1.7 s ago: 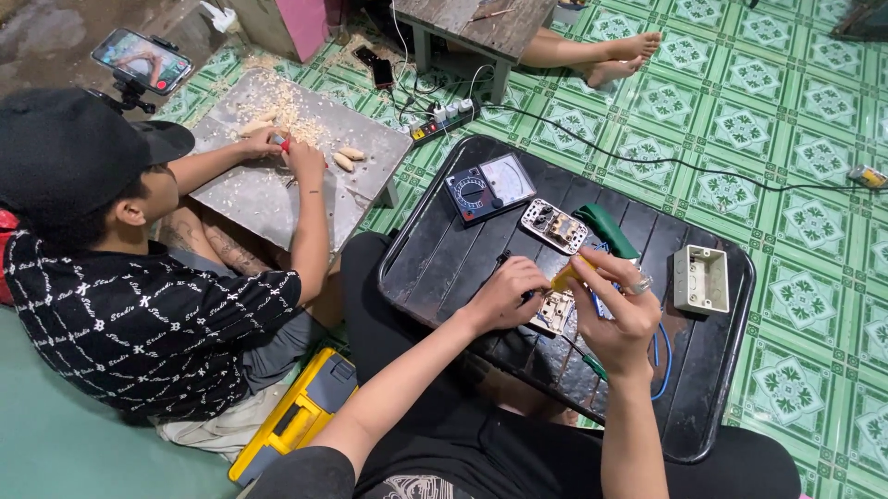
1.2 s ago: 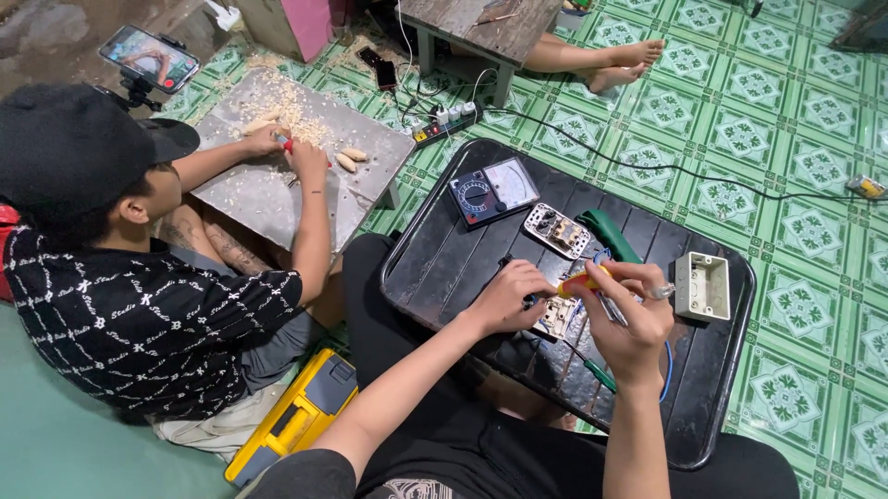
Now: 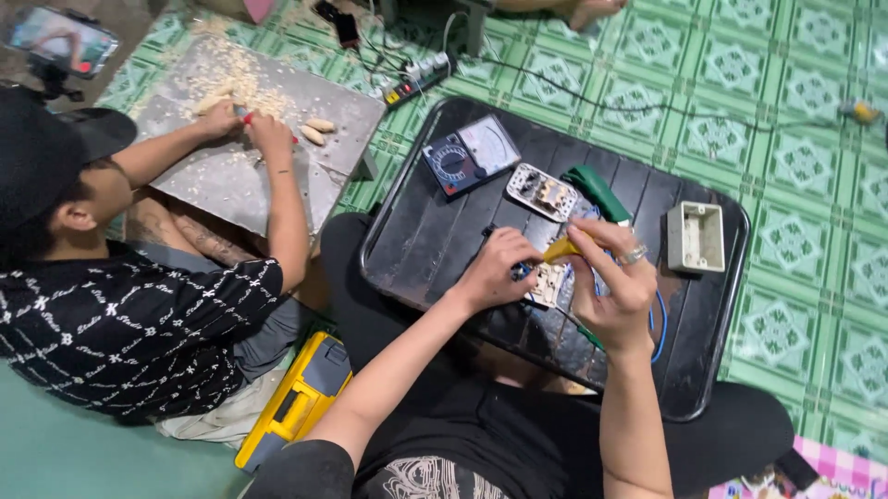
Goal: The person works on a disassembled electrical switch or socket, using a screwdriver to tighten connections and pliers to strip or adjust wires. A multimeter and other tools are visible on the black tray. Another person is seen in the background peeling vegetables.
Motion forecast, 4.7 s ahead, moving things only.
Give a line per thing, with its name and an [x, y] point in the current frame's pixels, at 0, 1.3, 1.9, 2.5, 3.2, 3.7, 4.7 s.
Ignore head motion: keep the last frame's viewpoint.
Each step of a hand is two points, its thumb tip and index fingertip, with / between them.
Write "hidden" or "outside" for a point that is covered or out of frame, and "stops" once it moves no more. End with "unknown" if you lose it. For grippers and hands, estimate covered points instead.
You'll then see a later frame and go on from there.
yellow and red screwdriver: [561, 249] [559, 249] [677, 254] [651, 248] [653, 252] [682, 264] [540, 444]
beige socket plate with blue wires: [544, 284] [540, 282] [524, 275] stops
left hand: [539, 273]/[542, 262] [534, 268]/[548, 249] [542, 245]/[552, 223] [536, 233]/[545, 217] [536, 234]/[544, 216] stops
right hand: [572, 244]/[567, 229] [549, 254]/[570, 223] [691, 252]/[742, 239] [662, 243]/[709, 225] [663, 248]/[709, 230] [700, 260]/[752, 238] [542, 451]/[545, 391]

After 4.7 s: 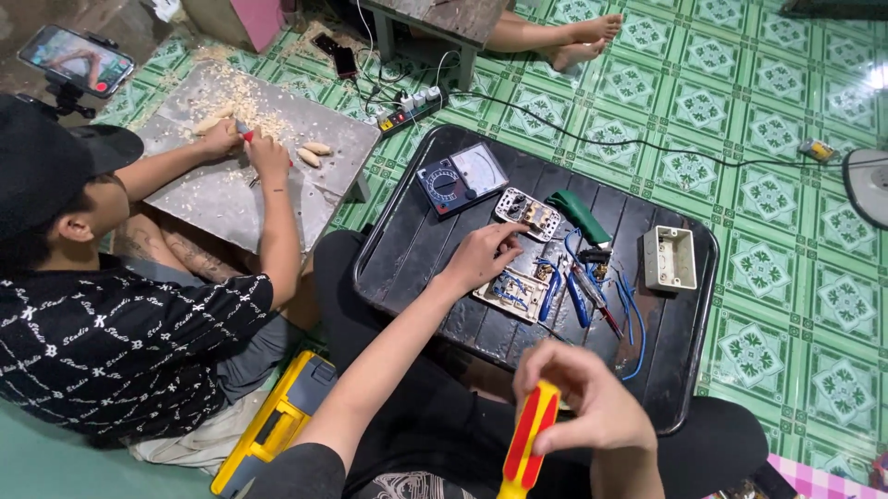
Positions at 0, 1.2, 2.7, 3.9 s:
yellow and red screwdriver: [529, 441] [615, 277] [632, 285] [643, 280]
left hand: [520, 252]/[528, 231] [513, 248]/[528, 237] [524, 249]/[533, 243] [513, 257]/[517, 261]
right hand: [531, 446]/[533, 392] [609, 266]/[637, 240] [637, 267]/[673, 254] [618, 282]/[633, 269]

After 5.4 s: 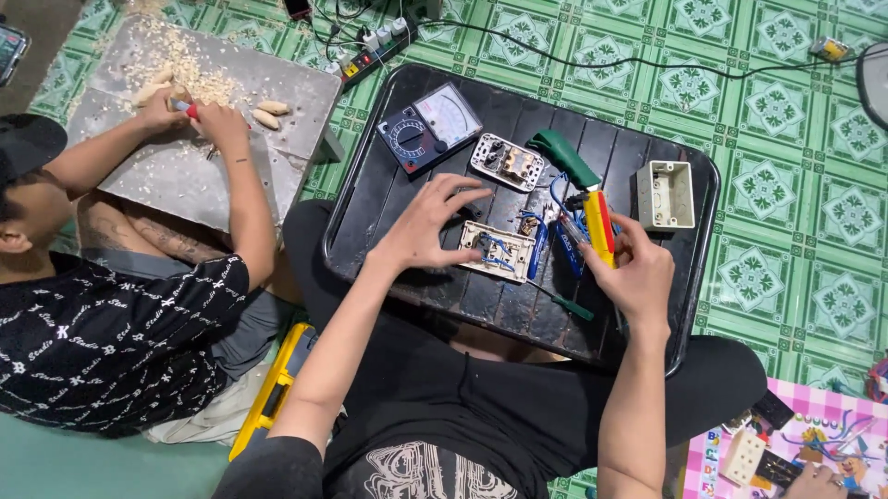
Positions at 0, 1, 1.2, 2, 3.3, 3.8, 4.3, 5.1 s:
blue-handled pliers: [552, 243] [552, 243] [552, 243] [552, 245] [514, 261] [513, 264] [512, 261] [519, 255]
beige socket plate with blue wires: [497, 251] [479, 208] [488, 213] [484, 224] stops
left hand: [485, 263]/[491, 197] [486, 238]/[470, 179] [497, 240]/[477, 183] [484, 247]/[469, 199] [476, 251]/[478, 209] [476, 252]/[484, 215] [473, 251]/[485, 216] [474, 253]/[478, 210]
right hand: [584, 245]/[610, 214] [529, 255]/[561, 258] [525, 266]/[557, 258] [544, 264]/[558, 268] [532, 248]/[516, 246] [535, 248]/[516, 251] [530, 249]/[517, 250] [526, 252]/[521, 245]

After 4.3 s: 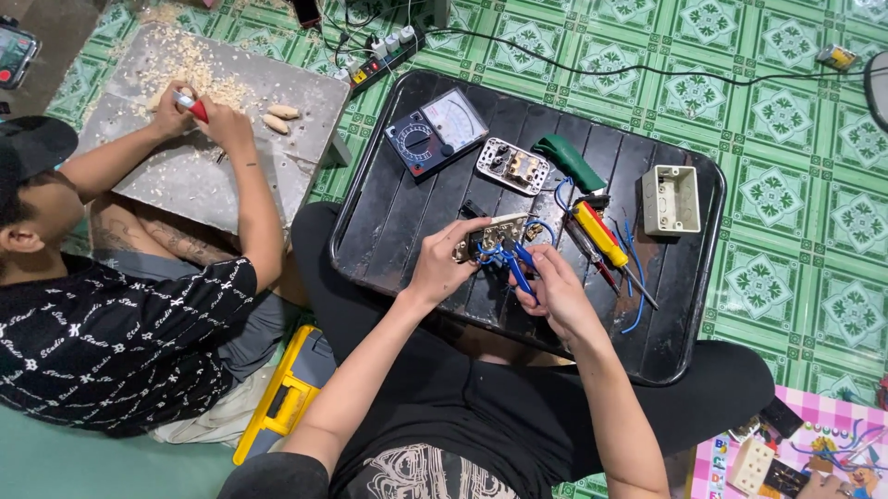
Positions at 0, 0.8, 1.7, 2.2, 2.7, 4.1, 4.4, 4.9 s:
blue-handled pliers: [518, 265] [526, 259] [531, 258] [500, 255] [516, 257] [517, 253] [520, 256] [542, 250]
left hand: [479, 256]/[492, 220] [480, 257]/[484, 214] [483, 257]/[493, 224] [479, 258]/[481, 211] [483, 258]/[479, 208] [485, 255]/[479, 208] [486, 254]/[475, 207] [490, 265]/[484, 213]
right hand: [536, 254]/[523, 254] [531, 257]/[527, 249] [523, 260]/[523, 251] [492, 264]/[503, 250] [511, 256]/[526, 233] [511, 254]/[522, 238] [515, 254]/[525, 238] [533, 248]/[544, 232]

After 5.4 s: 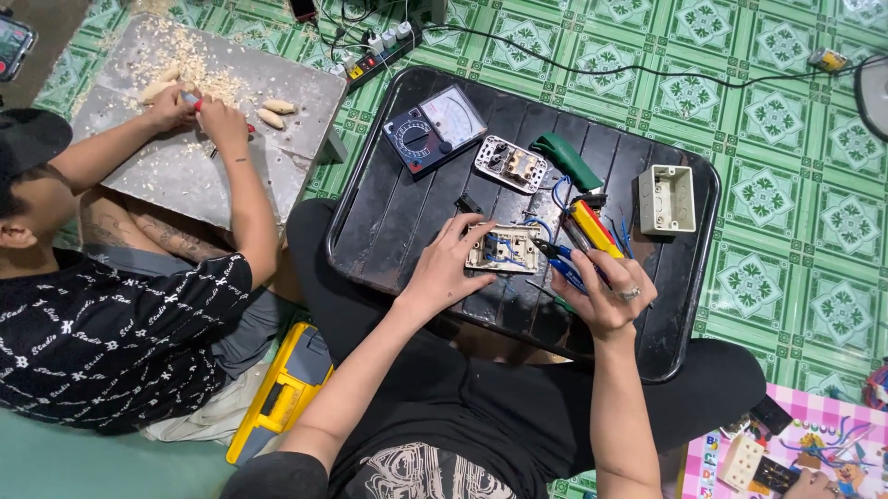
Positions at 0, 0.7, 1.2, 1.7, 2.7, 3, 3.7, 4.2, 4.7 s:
blue-handled pliers: [561, 261] [557, 277] [563, 279] [558, 278] [553, 281] stops
left hand: [489, 282]/[494, 227] [524, 259]/[527, 250] [524, 260]/[528, 252] [522, 259]/[524, 250] [522, 258]/[522, 247] [522, 260]/[523, 249] [522, 260]/[522, 250] [518, 262]/[519, 255] [521, 270]/[519, 260]
right hand: [557, 263]/[570, 251] [555, 278]/[567, 268] [552, 286]/[574, 264] [545, 281]/[567, 261] [543, 284]/[557, 268] [541, 285]/[558, 265] [540, 284]/[559, 261] [536, 288]/[554, 265] [540, 292]/[556, 266]

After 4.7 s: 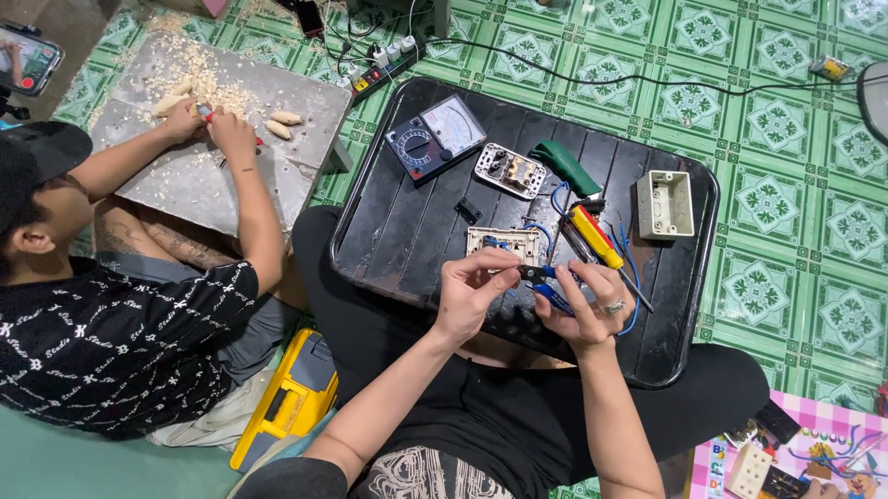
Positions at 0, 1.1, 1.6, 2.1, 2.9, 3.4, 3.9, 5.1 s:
blue-handled pliers: [548, 284] [548, 288] [546, 288] [544, 288] [566, 264] [561, 251] [568, 255] [568, 255]
left hand: [519, 272]/[517, 263] [516, 266]/[517, 258] [514, 262]/[517, 258] [513, 258]/[513, 254] [496, 243]/[502, 248] [488, 236]/[491, 235] [514, 262]/[517, 264] [488, 253]/[496, 233]
right hand: [537, 293]/[553, 267] [537, 289]/[549, 270] [535, 289]/[545, 266] [533, 284]/[546, 261] [553, 252]/[570, 227] [557, 254]/[570, 240] [519, 266]/[519, 264] [539, 249]/[539, 248]

